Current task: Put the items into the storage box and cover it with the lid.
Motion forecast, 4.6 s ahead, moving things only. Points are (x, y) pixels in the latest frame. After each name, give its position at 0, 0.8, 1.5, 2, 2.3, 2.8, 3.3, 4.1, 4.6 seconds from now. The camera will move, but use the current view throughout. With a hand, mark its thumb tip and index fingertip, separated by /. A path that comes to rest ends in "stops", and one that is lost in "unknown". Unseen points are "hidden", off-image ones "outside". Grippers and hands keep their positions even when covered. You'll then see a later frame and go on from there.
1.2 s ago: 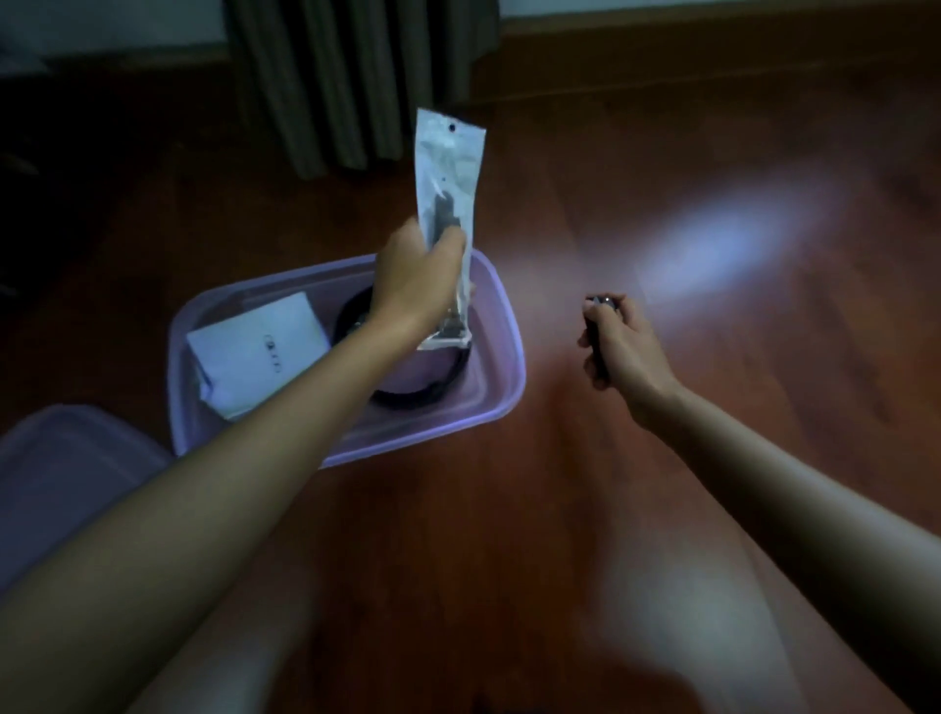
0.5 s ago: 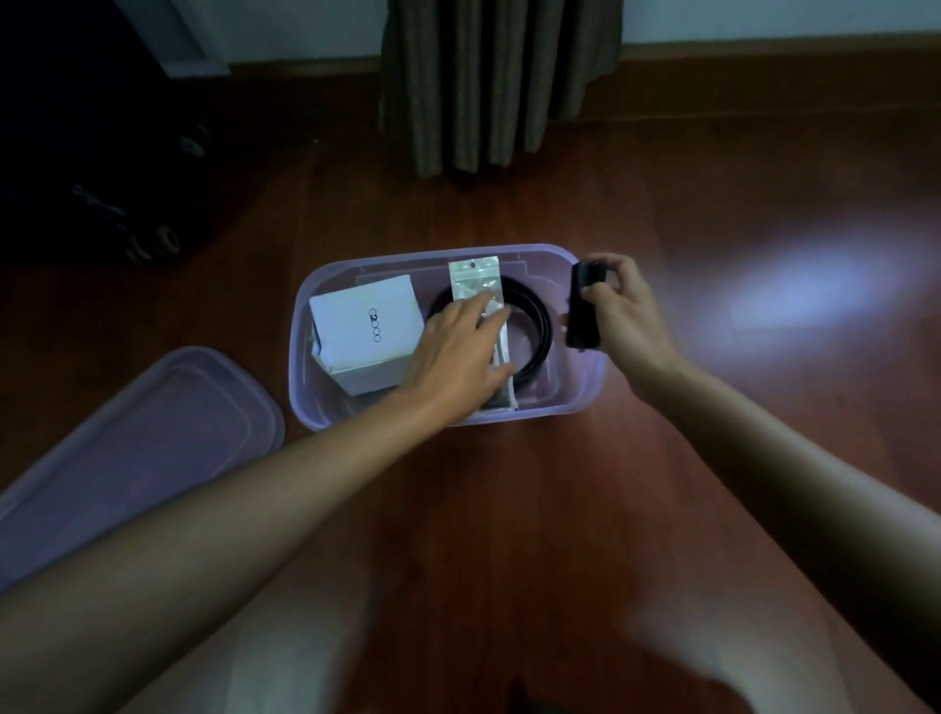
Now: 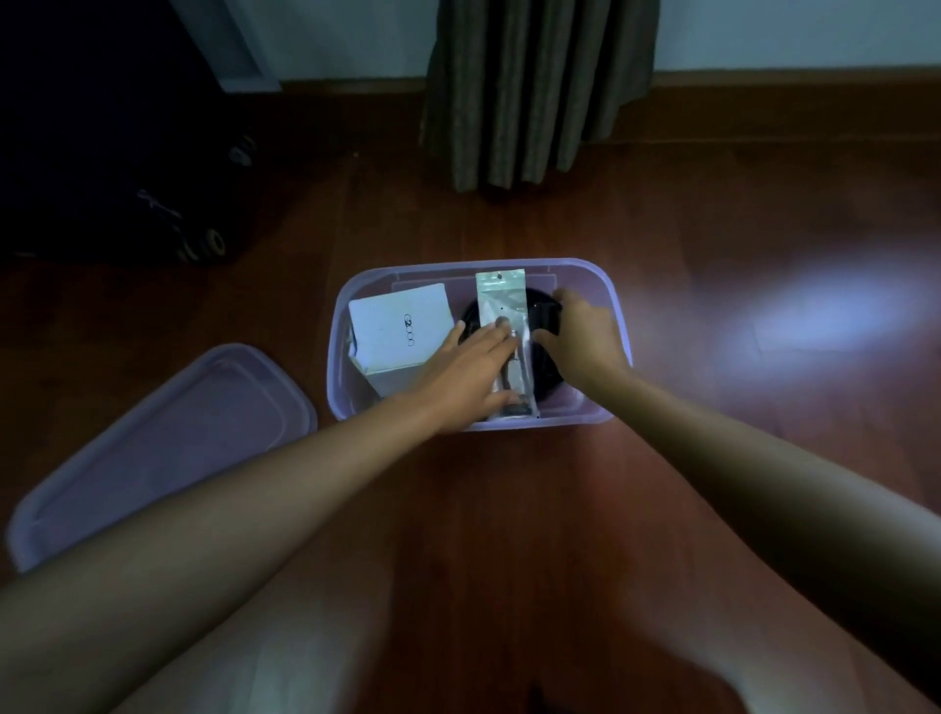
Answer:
long silver-white plastic packet: (507, 343) (504, 341) (504, 341) (504, 341) (504, 341) (504, 341) (504, 341) (401, 262) (354, 192)
translucent purple lid: (162, 449) (162, 449) (168, 475) (230, 311) (440, 301) (478, 333) (478, 341) (367, 260) (321, 184)
translucent purple storage box: (478, 346) (478, 346) (478, 346) (478, 346) (478, 346) (478, 346) (478, 346) (374, 276) (328, 205)
left hand: (519, 388)/(520, 324) (279, 303)/(248, 250) (129, 495)/(34, 537) (168, 331)/(62, 326) (354, 302)/(288, 263) (347, 323)/(322, 284) (347, 334)/(325, 291) (307, 348)/(294, 297) (242, 295)/(246, 249)
right hand: (540, 328)/(555, 304) (324, 295)/(347, 248) (241, 414)/(288, 365) (335, 268)/(371, 243) (559, 295)/(579, 302) (586, 337)/(617, 335) (588, 356)/(621, 336) (477, 323)/(482, 256) (425, 238)/(421, 181)

